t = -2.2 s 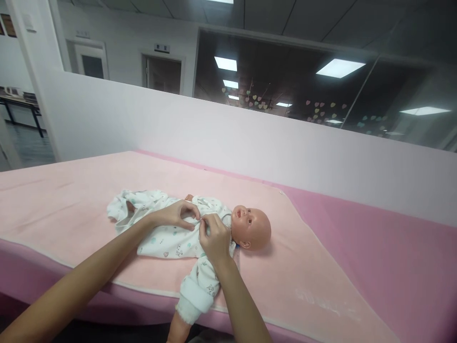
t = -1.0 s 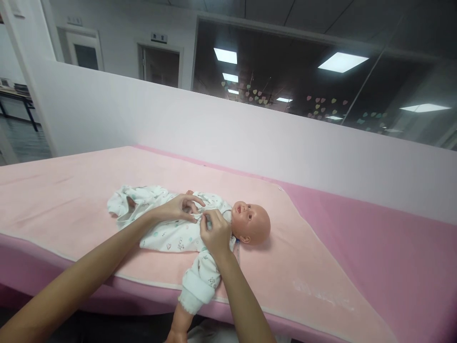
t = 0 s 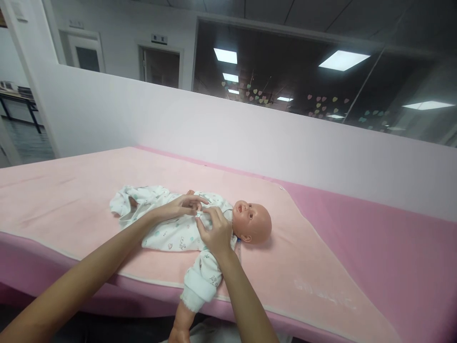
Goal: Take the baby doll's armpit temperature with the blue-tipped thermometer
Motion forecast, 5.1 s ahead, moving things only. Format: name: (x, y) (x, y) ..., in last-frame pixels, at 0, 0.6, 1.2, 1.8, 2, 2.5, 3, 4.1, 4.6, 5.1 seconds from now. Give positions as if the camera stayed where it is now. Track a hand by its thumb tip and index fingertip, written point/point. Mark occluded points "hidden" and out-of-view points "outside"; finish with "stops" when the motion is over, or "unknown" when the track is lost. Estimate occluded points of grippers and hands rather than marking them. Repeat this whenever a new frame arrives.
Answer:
left hand: (199, 213)/(209, 203) (197, 210)/(203, 208) (182, 223)/(185, 216) (182, 223)/(185, 218) (181, 222)/(184, 218) (178, 222)/(182, 216) (176, 218)/(180, 217) (178, 222)/(181, 214) (179, 223)/(180, 210) (178, 221)/(181, 209)
right hand: (200, 217)/(202, 212) (203, 213)/(203, 211) (184, 221)/(184, 215) (183, 219)/(185, 216) (183, 218)/(186, 216) (184, 217)/(187, 217) (184, 216)/(188, 216) (189, 217)/(187, 215) stops

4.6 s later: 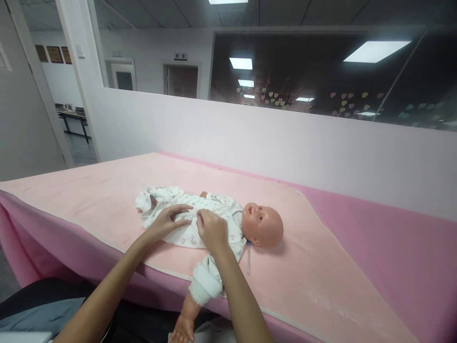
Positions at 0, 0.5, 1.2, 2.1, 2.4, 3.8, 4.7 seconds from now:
left hand: (190, 221)/(192, 209) (190, 219)/(193, 208) (191, 221)/(193, 215) (191, 221)/(193, 215) (190, 221)/(193, 214) (190, 219)/(189, 218) (190, 219)/(189, 218)

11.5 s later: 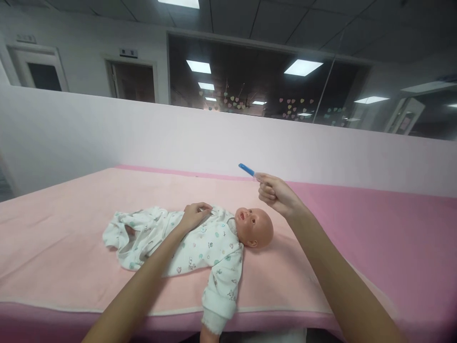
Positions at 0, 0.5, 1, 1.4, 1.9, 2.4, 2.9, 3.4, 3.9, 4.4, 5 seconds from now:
blue-tipped thermometer: (253, 173) (261, 190) (270, 261) (253, 260) (257, 265) stops
left hand: (211, 209)/(212, 209) (211, 210)/(212, 210) (217, 210)/(219, 208) (227, 228)/(228, 226) (222, 223)/(226, 223) (223, 222)/(226, 223) (224, 225)/(226, 224) (223, 224)/(224, 223) (203, 235)/(208, 231) (207, 230)/(205, 231) (206, 237)/(210, 232)
right hand: (256, 181)/(253, 178) (272, 181)/(269, 178) (287, 251)/(281, 249) (256, 256)/(260, 266) (223, 222)/(216, 217) (226, 224)/(224, 215) (226, 224)/(224, 217) (227, 225)/(222, 220) (231, 227)/(225, 221) (224, 229)/(221, 220) (215, 231)/(214, 227)

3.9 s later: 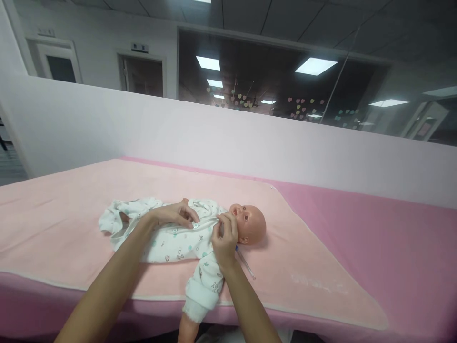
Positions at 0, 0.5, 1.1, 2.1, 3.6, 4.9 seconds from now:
left hand: (194, 228)/(199, 225) (197, 223)/(196, 224) (196, 230)/(202, 226) (200, 227)/(202, 224) (174, 229)/(177, 225) (178, 226)/(180, 225)
right hand: (222, 222)/(216, 216) (215, 223)/(212, 214) (206, 225)/(205, 221) (210, 226)/(208, 231) stops

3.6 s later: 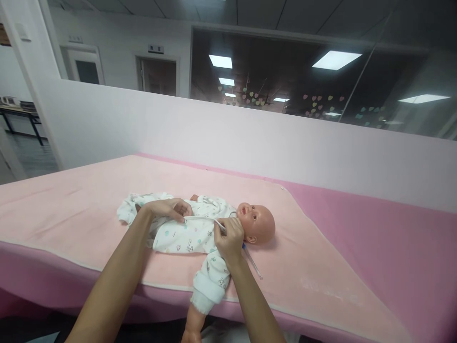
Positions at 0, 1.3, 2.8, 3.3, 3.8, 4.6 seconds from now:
blue-tipped thermometer: (251, 261) (251, 261) (251, 261) (251, 261) (252, 257) (241, 218)
right hand: (219, 222)/(217, 226) (220, 222)/(217, 226) (222, 222)/(218, 218) (223, 223)/(218, 219) (264, 254)/(262, 254) (256, 221)/(249, 229)

